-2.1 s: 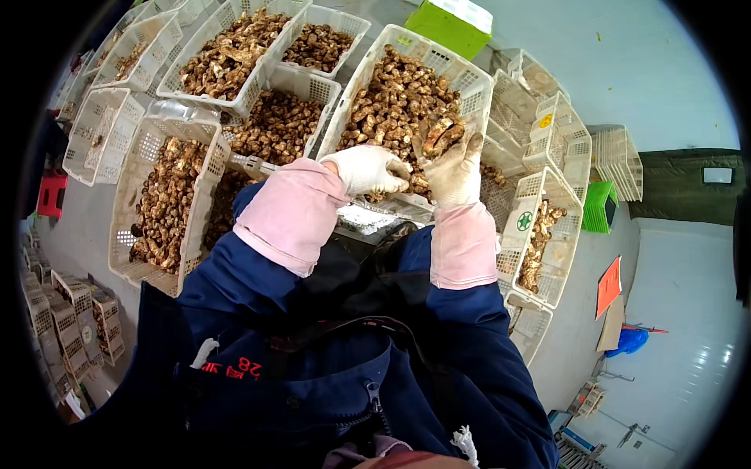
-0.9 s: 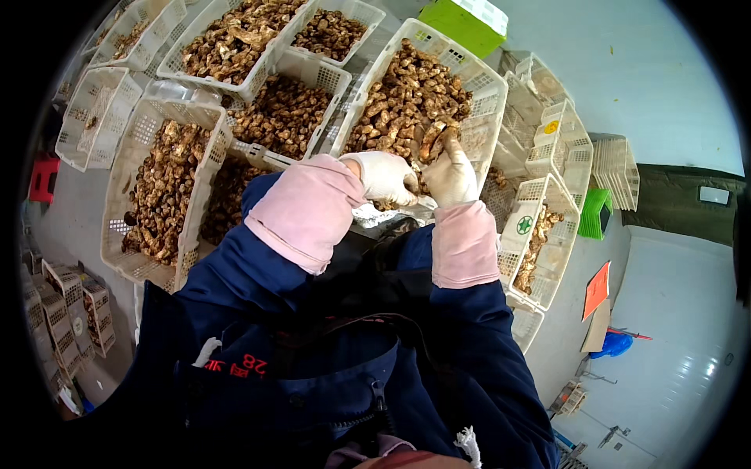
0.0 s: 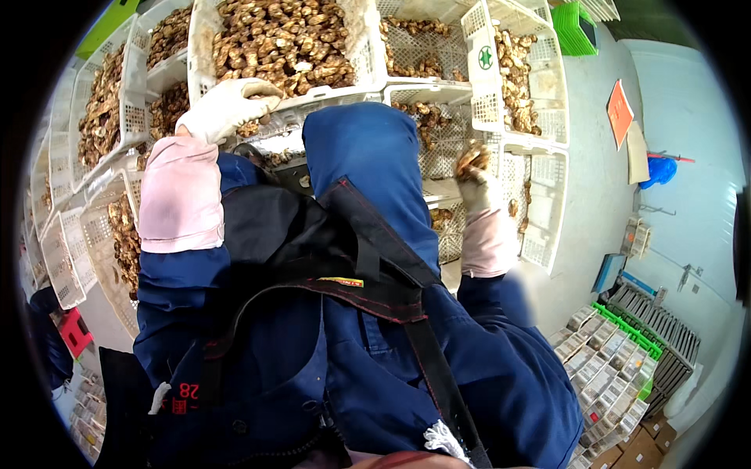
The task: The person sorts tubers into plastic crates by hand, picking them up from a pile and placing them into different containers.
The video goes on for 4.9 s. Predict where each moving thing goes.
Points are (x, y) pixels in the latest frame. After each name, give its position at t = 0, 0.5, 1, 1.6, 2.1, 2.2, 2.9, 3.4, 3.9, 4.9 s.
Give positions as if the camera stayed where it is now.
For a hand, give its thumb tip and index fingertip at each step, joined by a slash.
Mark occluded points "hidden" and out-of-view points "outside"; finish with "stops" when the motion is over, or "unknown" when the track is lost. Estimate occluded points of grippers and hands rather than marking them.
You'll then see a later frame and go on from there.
handful of brown tubers: hidden hidden (210, 56) (207, 55) (227, 38) (231, 33) (208, 38) (133, 268) (136, 230) (151, 199)
left hand: (277, 101)/(278, 98) (300, 80)/(303, 77) (192, 39)/(199, 31) (186, 39)/(200, 28) (234, 31)/(240, 21) (235, 30)/(242, 18) (214, 31)/(213, 23) (123, 275)/(122, 265) (113, 247)/(119, 216) (137, 211)/(151, 187)
right hand: (471, 170)/(477, 144) (467, 154)/(475, 140) (344, 22)/(339, 11) (322, 39)/(325, 32) (298, 12)/outside (293, 14)/outside (265, 18)/outside outside outside (312, 12)/(307, 3)

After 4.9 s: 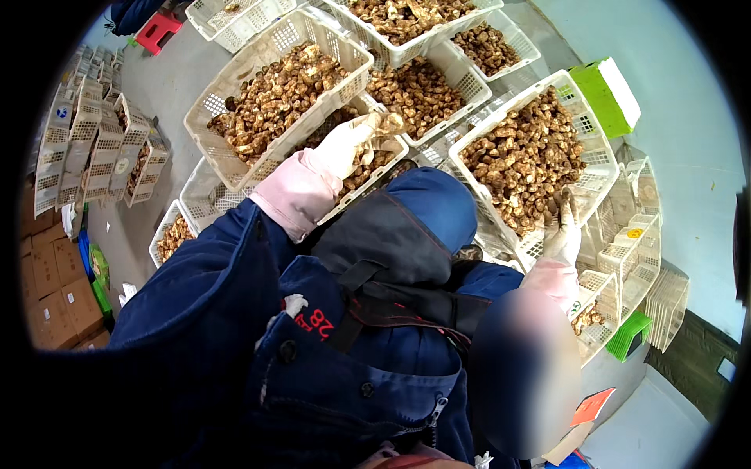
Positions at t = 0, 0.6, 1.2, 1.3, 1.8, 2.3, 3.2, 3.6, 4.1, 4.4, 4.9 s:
brown tuber: hidden hidden hidden hidden hidden hidden hidden (524, 131) (520, 137) (529, 153) (309, 54)
left hand: (371, 112)/(394, 119) (335, 121)/(346, 134) (373, 144)/(389, 124) (369, 152)/(382, 135) (371, 84)/(379, 84) (517, 115)/(525, 112) (539, 156)/(540, 155) (529, 131)/(532, 134) (528, 135)/(534, 141) (543, 161)/(542, 164) (308, 56)/(308, 54)
right hand: (567, 204)/(569, 192) (565, 198)/(568, 188) (564, 198)/(565, 186) (564, 199)/(566, 187) (554, 201)/(562, 182) (542, 226)/(538, 210) (551, 195)/(567, 173) (492, 206)/(503, 192) (548, 180)/(556, 174) (536, 176)/(550, 157) (484, 179)/(500, 171)

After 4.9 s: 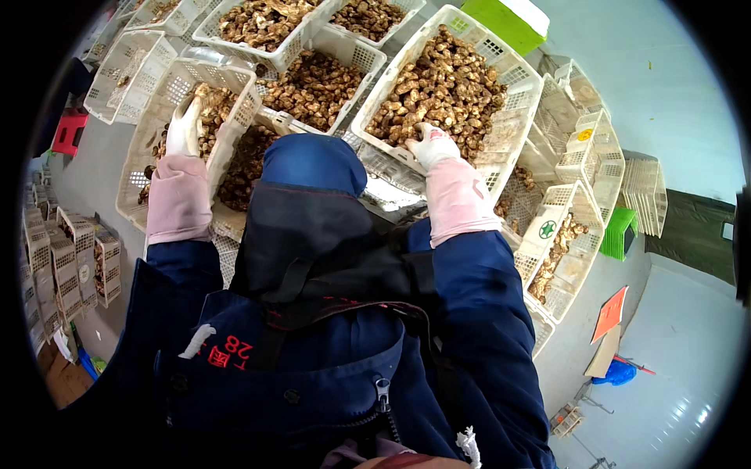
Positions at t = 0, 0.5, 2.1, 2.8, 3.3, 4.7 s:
brown tuber: hidden hidden hidden hidden (434, 99) (400, 65)
left hand: (196, 97)/(197, 94) (424, 83)/(434, 89) (278, 43)/(292, 42) (178, 117)/(176, 117) (425, 99)/(426, 91) (398, 77)/(398, 60)
right hand: (408, 141)/(423, 127) (455, 106)/(466, 85) (461, 109)/(474, 89) (416, 130)/(433, 123) (446, 113)/(447, 90) (455, 116)/(468, 92)

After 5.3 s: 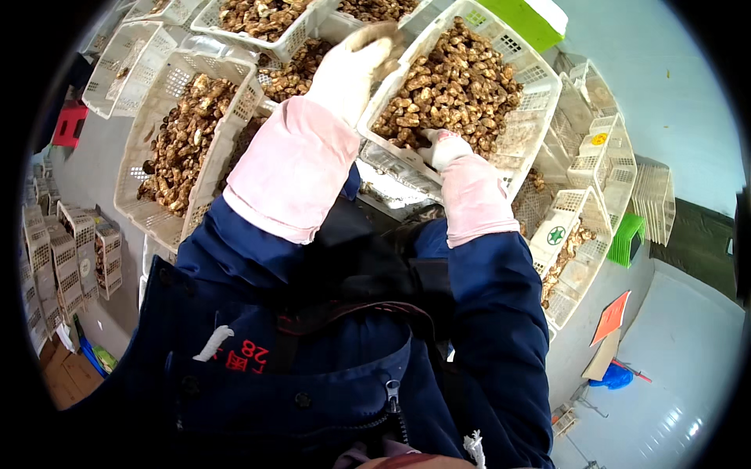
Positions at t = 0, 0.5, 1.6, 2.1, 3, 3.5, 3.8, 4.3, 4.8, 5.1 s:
small bunch of brown tubers: hidden hidden (445, 91) (428, 56) (402, 46) (425, 56) (415, 53) (449, 76) (214, 83) (179, 143)
left hand: (387, 38)/(389, 26) (442, 83)/(435, 67) (458, 102)/(456, 98) (446, 66)/(452, 59) (425, 61)/(430, 48) (439, 71)/(441, 62) (435, 72)/(443, 64) (453, 85)/(467, 81) (201, 84)/(215, 71) (165, 130)/(163, 135)
right hand: (420, 149)/(425, 131) (446, 104)/(457, 96) (470, 107)/(478, 88) (427, 154)/(440, 138) (431, 119)/(442, 108) (417, 144)/(426, 134) (478, 98)/(491, 91) (452, 111)/(465, 110) (471, 107)/(473, 94) (463, 108)/(464, 94)

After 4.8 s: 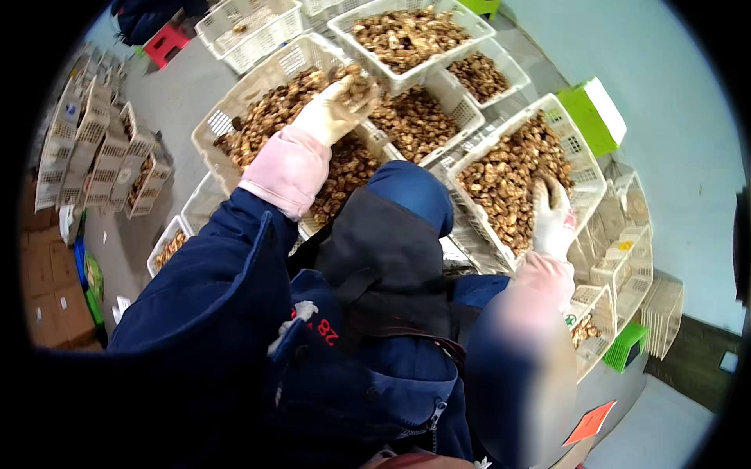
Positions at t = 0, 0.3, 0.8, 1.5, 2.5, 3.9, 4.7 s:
small bunch of brown tubers: (354, 84) (285, 118) hidden hidden hidden hidden hidden
small bunch of brown tubers: hidden hidden hidden (495, 124) (509, 151) (518, 159) (512, 145)
left hand: (344, 80)/(358, 75) (282, 100)/(272, 104) (455, 125)/(459, 111) (504, 133)/(508, 127) (514, 150)/(518, 148) (526, 160)/(529, 161) (519, 148)/(523, 147)
right hand: (538, 184)/(541, 175) (530, 184)/(533, 174) (508, 199)/(509, 191) (475, 213)/(486, 208) (509, 216)/(522, 210) (535, 169)/(535, 156) (539, 184)/(543, 176)

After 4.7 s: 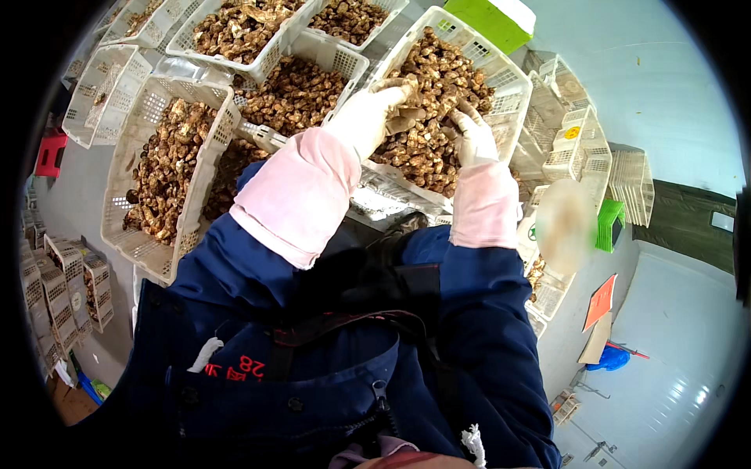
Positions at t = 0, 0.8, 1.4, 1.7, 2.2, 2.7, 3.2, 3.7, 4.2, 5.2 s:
small bunch of brown tubers: (397, 87) (387, 70) (381, 66) (382, 72) (393, 78) (432, 109) (247, 87) hidden hidden hidden
round-capped brown tuber: hidden hidden hidden hidden (442, 97) (475, 112) (446, 112) (438, 108) (400, 100) (225, 126)
left hand: (405, 88)/(412, 84) (396, 71)/(392, 68) (391, 68)/(395, 67) (395, 72)/(397, 70) (396, 74)/(401, 73) (450, 119)/(446, 110) (236, 86)/(249, 69) (341, 100)/(347, 82) (412, 116)/(406, 104) (231, 139)/(237, 126)
right hand: (449, 113)/(453, 100) (428, 127)/(440, 114) (412, 126)/(418, 116) (400, 132)/(415, 113) (440, 103)/(449, 80) (471, 111)/(479, 92) (456, 98)/(456, 77) (468, 96)/(450, 82) (428, 103)/(421, 81) (419, 107)/(408, 93)

